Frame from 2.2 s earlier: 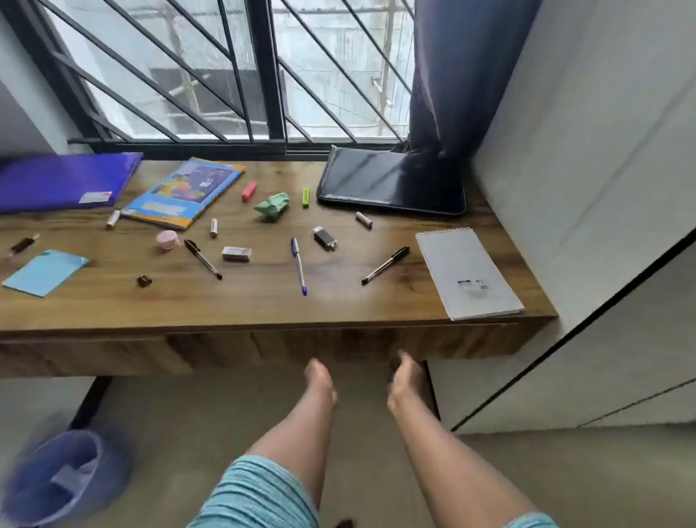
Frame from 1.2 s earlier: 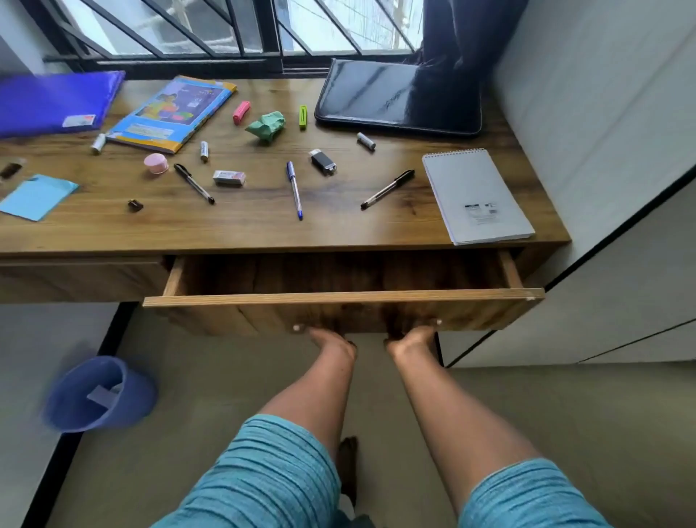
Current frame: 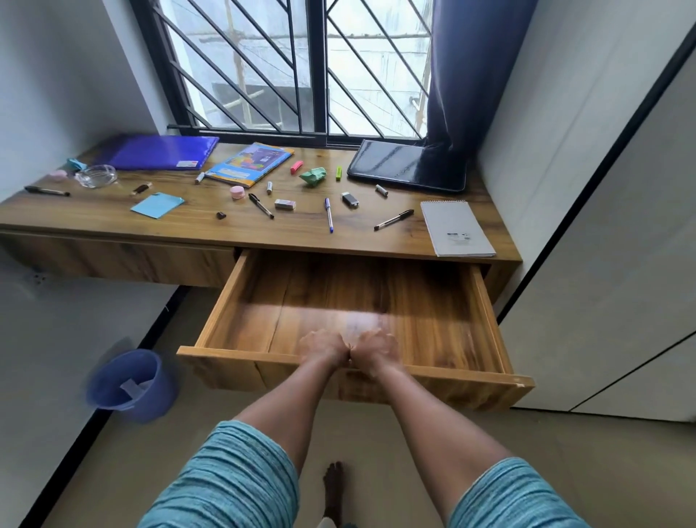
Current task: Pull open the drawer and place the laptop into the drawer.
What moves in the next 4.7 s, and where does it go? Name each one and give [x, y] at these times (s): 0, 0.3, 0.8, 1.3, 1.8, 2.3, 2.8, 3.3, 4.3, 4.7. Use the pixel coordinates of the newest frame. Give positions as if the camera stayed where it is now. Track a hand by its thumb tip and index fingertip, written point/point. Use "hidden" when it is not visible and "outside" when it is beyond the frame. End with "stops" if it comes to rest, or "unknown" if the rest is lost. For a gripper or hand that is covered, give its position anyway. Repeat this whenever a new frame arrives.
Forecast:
wooden desk drawer: [357, 324] [357, 339] [356, 352] [363, 354] [380, 353] stops
black zippered laptop case: [408, 167] [408, 167] [408, 167] [408, 167] [408, 167] [408, 167] [408, 167] [408, 167] [410, 153] [372, 147]
left hand: [340, 348]/[334, 359] [339, 373]/[331, 389] [333, 413]/[329, 428] [334, 408]/[331, 429] [279, 309]/[279, 314] [208, 256]/[221, 252] [243, 197]/[257, 191] [292, 157]/[300, 163] [362, 147]/[365, 145] [323, 137]/[333, 136]
right hand: [360, 341]/[361, 348] [349, 372]/[350, 379] [350, 423]/[352, 427] unknown

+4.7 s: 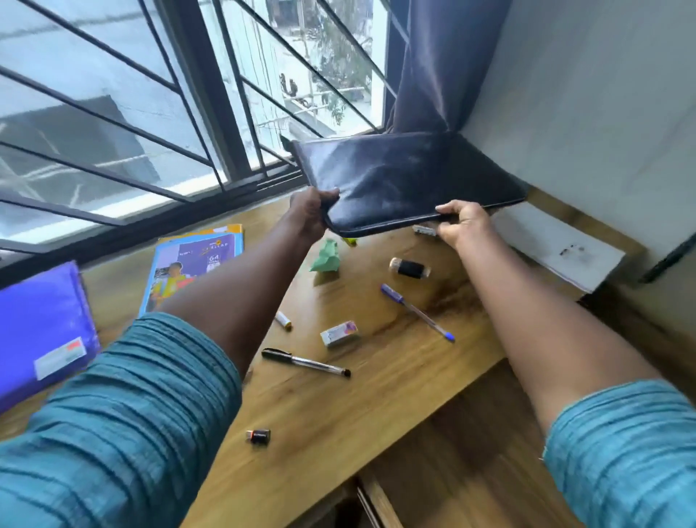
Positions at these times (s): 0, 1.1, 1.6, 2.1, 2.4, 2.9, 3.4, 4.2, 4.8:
black zippered laptop case: [402, 181] [216, 482] outside outside outside [582, 457] [507, 440] [500, 453] [504, 455]
right hand: [434, 218]/[443, 207] outside unknown

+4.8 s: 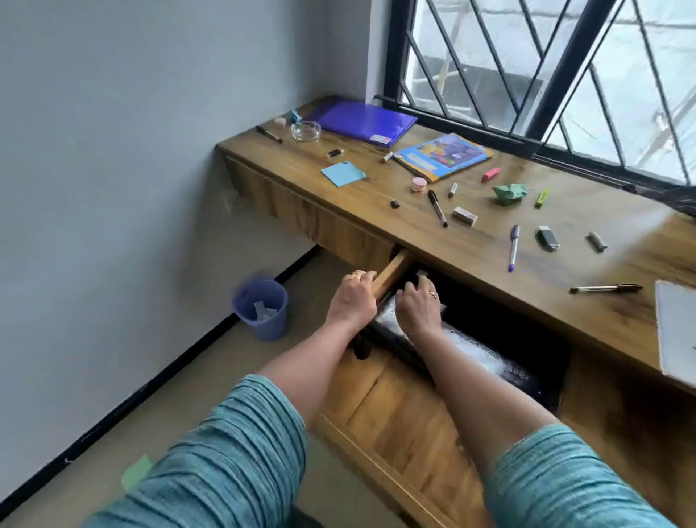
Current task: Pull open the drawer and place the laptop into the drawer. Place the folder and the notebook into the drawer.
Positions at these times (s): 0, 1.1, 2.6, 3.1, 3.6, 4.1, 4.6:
purple plastic folder: [361, 121] [361, 121] [357, 58] [362, 131] [370, 241] [467, 378] [475, 355]
left hand: [369, 288]/[370, 268] [287, 144]/[292, 133] [291, 59]/[292, 54] unknown
right hand: [404, 291]/[408, 292] [338, 147]/[346, 151] [393, 80]/[398, 75] unknown

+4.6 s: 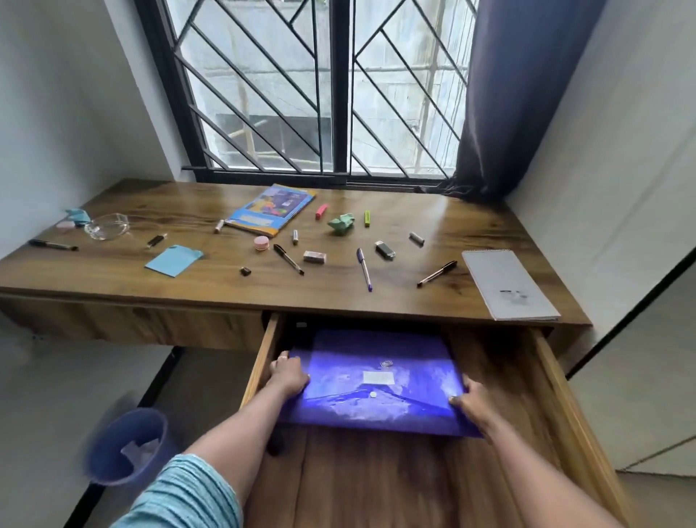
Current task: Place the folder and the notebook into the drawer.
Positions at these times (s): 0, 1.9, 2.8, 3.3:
purple plastic folder: [377, 381] [363, 362] stops
spiral notepad with white back and black cover: [508, 284] [508, 285] [487, 299] [483, 356]
left hand: [307, 368]/[296, 364] [490, 313]/[490, 308] [478, 312]/[488, 290] [467, 366]/[474, 347]
right hand: [451, 407]/[450, 391] [512, 314]/[501, 301] [535, 319]/[530, 299] [529, 388]/[534, 372]

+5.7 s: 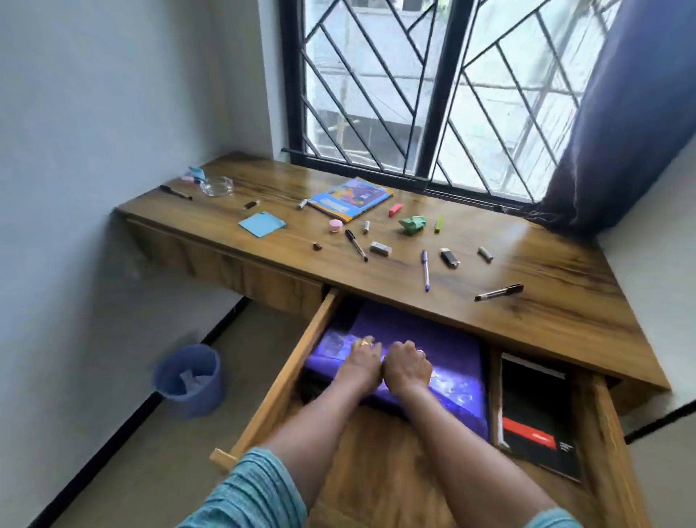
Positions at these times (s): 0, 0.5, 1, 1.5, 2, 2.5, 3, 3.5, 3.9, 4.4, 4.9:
colorful blue and orange notebook: [350, 198] [350, 198] [350, 198] [350, 198] [349, 196] [317, 129] [264, 178] [288, 264] [413, 365] [476, 480] [471, 509]
right hand: [397, 356]/[394, 353] [253, 295]/[260, 295] [285, 224]/[289, 227] [342, 202]/[349, 206] [349, 200]/[359, 205] [318, 157]/[318, 154] [279, 183]/[290, 187] [320, 271]/[314, 259] [439, 410]/[443, 394] [547, 511]/[556, 524] outside

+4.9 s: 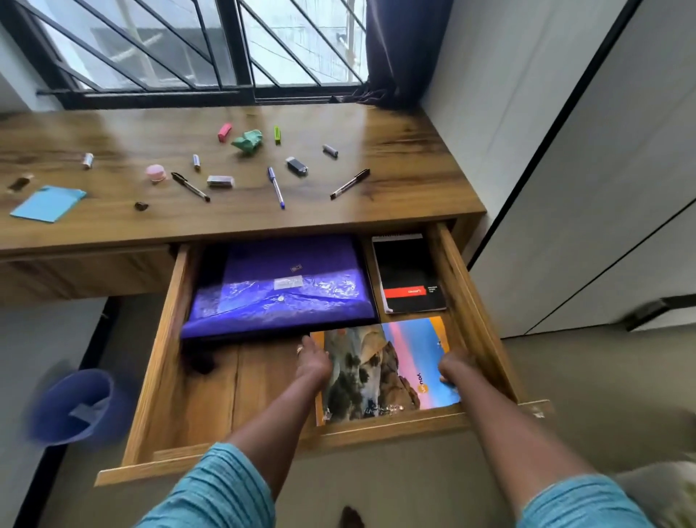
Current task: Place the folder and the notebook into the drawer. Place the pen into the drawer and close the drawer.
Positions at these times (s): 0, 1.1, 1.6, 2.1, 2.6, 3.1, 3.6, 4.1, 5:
colorful blue and orange notebook: [383, 369] [405, 366] [393, 359] stops
blue ballpoint pen: [276, 187] [276, 187] [276, 187] [276, 187] [262, 180] [269, 224] [282, 342] [277, 369] [275, 397]
black ballpoint pen: [350, 184] [350, 184] [350, 184] [350, 184] [352, 177] [319, 224] [303, 332] [304, 366] [304, 400]
left hand: [319, 345]/[306, 339] [353, 357]/[333, 347] [305, 266]/[299, 265] [267, 189]/[265, 189] [268, 195]/[262, 192] [279, 241]/[273, 247] [283, 363]/[276, 363] [280, 389]/[280, 391] [239, 345]/[234, 346]
right hand: [447, 362]/[447, 364] [387, 359]/[419, 324] [388, 273]/[396, 279] [343, 193]/[346, 196] [346, 187]/[351, 194] [313, 247]/[322, 249] [305, 357]/[311, 356] [309, 388]/[308, 390] [262, 337]/[266, 336]

